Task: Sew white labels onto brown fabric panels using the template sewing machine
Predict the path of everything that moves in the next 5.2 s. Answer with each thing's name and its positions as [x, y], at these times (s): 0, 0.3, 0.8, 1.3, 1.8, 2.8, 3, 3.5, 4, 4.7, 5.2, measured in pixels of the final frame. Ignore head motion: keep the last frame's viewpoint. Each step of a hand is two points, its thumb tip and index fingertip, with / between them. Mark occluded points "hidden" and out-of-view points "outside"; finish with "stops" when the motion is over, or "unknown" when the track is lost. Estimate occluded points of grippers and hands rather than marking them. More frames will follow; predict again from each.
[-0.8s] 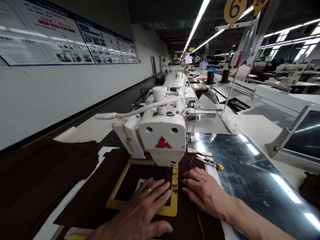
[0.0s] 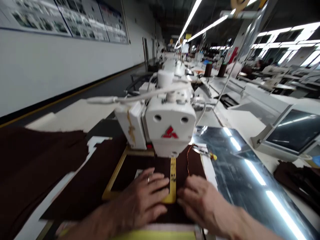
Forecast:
brown fabric panel with white label: [133, 180] [134, 178] [136, 174] [139, 171] [131, 184] [133, 181] [131, 181] stops

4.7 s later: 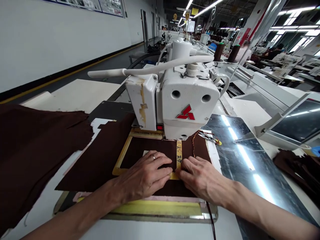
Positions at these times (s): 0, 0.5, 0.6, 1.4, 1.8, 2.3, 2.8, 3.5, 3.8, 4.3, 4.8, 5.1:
brown fabric panel with white label: [139, 159] [137, 159] [136, 158] [144, 155] [142, 155] [140, 157] [140, 156] [140, 157] [138, 156] [139, 154] [140, 151] [141, 147]
left hand: [167, 175]/[174, 173] [169, 177]/[174, 175] [167, 176]/[173, 174] [171, 156]/[178, 150] [171, 156]/[178, 148] [171, 164]/[180, 152] [170, 165]/[176, 159] [169, 167]/[174, 155] [168, 166]/[175, 155] [168, 165]/[175, 154] [167, 164]/[174, 158] [165, 169]/[172, 161]
right hand: [182, 177]/[181, 178] [183, 175]/[180, 177] [182, 178]/[178, 179] [178, 179]/[177, 178] [179, 178]/[176, 178] [180, 179]/[176, 177] [179, 177]/[175, 178] [179, 178]/[176, 177] [178, 178]/[175, 176] [178, 175]/[174, 173] [180, 172]/[177, 173] [179, 167]/[177, 167]

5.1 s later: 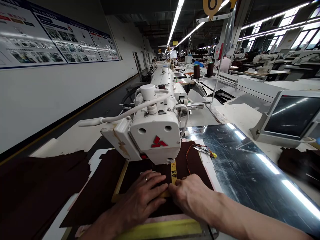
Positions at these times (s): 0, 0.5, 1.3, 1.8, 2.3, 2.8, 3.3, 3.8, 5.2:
brown fabric panel with white label: [135, 179] [136, 172] [141, 167] [141, 171] [144, 174] [164, 167] [178, 161] stops
left hand: [161, 199]/[168, 188] [162, 185]/[169, 177] [163, 172]/[169, 165] [150, 177]/[155, 168] [141, 180]/[146, 168] [134, 191]/[139, 178] unknown
right hand: [177, 193]/[174, 193] [177, 182]/[175, 182] [177, 180]/[179, 181] [175, 184]/[179, 186] [175, 186]/[180, 189] [190, 183]/[186, 183] [229, 170]/[225, 160] [262, 172]/[254, 169] [259, 173]/[257, 174]

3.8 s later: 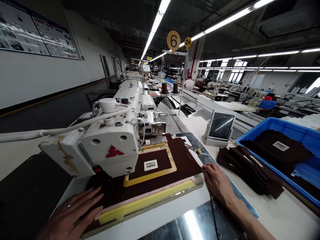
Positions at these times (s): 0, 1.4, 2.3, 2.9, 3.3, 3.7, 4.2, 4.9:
brown fabric panel with white label: [142, 172] [142, 172] [141, 172] [109, 220] outside outside outside outside
right hand: [206, 170]/[202, 169] [204, 171]/[203, 173] [204, 172]/[203, 173] [207, 174]/[207, 175] [195, 192]/[191, 185] outside [174, 229]/[165, 221] [204, 171]/[205, 164]

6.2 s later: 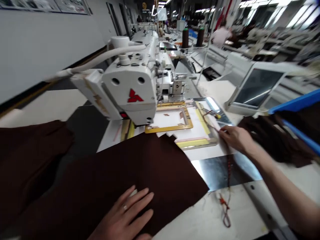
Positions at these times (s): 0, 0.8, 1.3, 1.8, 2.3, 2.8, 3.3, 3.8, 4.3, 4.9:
brown fabric panel with white label: [120, 187] [111, 196] [114, 190] [110, 195] [96, 206] [94, 207] [93, 209] [93, 211] [97, 203] [110, 198]
yellow thread snips on a cord: [214, 114] [216, 114] [214, 112] [197, 138] [164, 187] [161, 193] [159, 196] [165, 178] [168, 221] [164, 192]
left hand: [145, 226]/[155, 212] [133, 215]/[145, 201] [147, 208]/[158, 193] [139, 207]/[148, 190] [133, 216]/[138, 193] [132, 217]/[137, 194] [132, 217]/[136, 194] [141, 231]/[143, 214] [132, 207]/[138, 207] [137, 203]/[140, 212]
right hand: [223, 131]/[222, 131] [218, 113]/[219, 112] [213, 112]/[215, 112] unknown

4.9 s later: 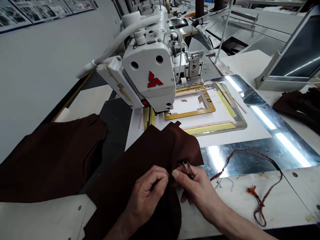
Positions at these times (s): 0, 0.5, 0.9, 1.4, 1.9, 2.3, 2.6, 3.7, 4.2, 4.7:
brown fabric panel with white label: [142, 173] [141, 173] [144, 172] [155, 171] [156, 163] [151, 165] [156, 168] [151, 197] [152, 185] [168, 172]
yellow thread snips on a cord: [188, 171] [185, 170] [190, 173] [206, 156] [194, 166] [171, 151] [174, 159] [175, 144] [171, 187] [186, 180]
left hand: [165, 179]/[169, 186] [169, 182]/[173, 190] [165, 180]/[168, 189] [160, 171]/[162, 154] [150, 172]/[147, 153] [147, 151]/[142, 136] [153, 147]/[152, 152] [130, 193]/[117, 213] [144, 182]/[152, 192] [167, 184]/[171, 190]
right hand: [174, 171]/[174, 180] [171, 170]/[176, 183] [179, 169]/[174, 190] [202, 154]/[201, 162] [202, 166]/[187, 155] [173, 152]/[170, 140] [179, 159]/[171, 149] [176, 144]/[175, 140] [158, 189]/[159, 194] [178, 184]/[182, 193]

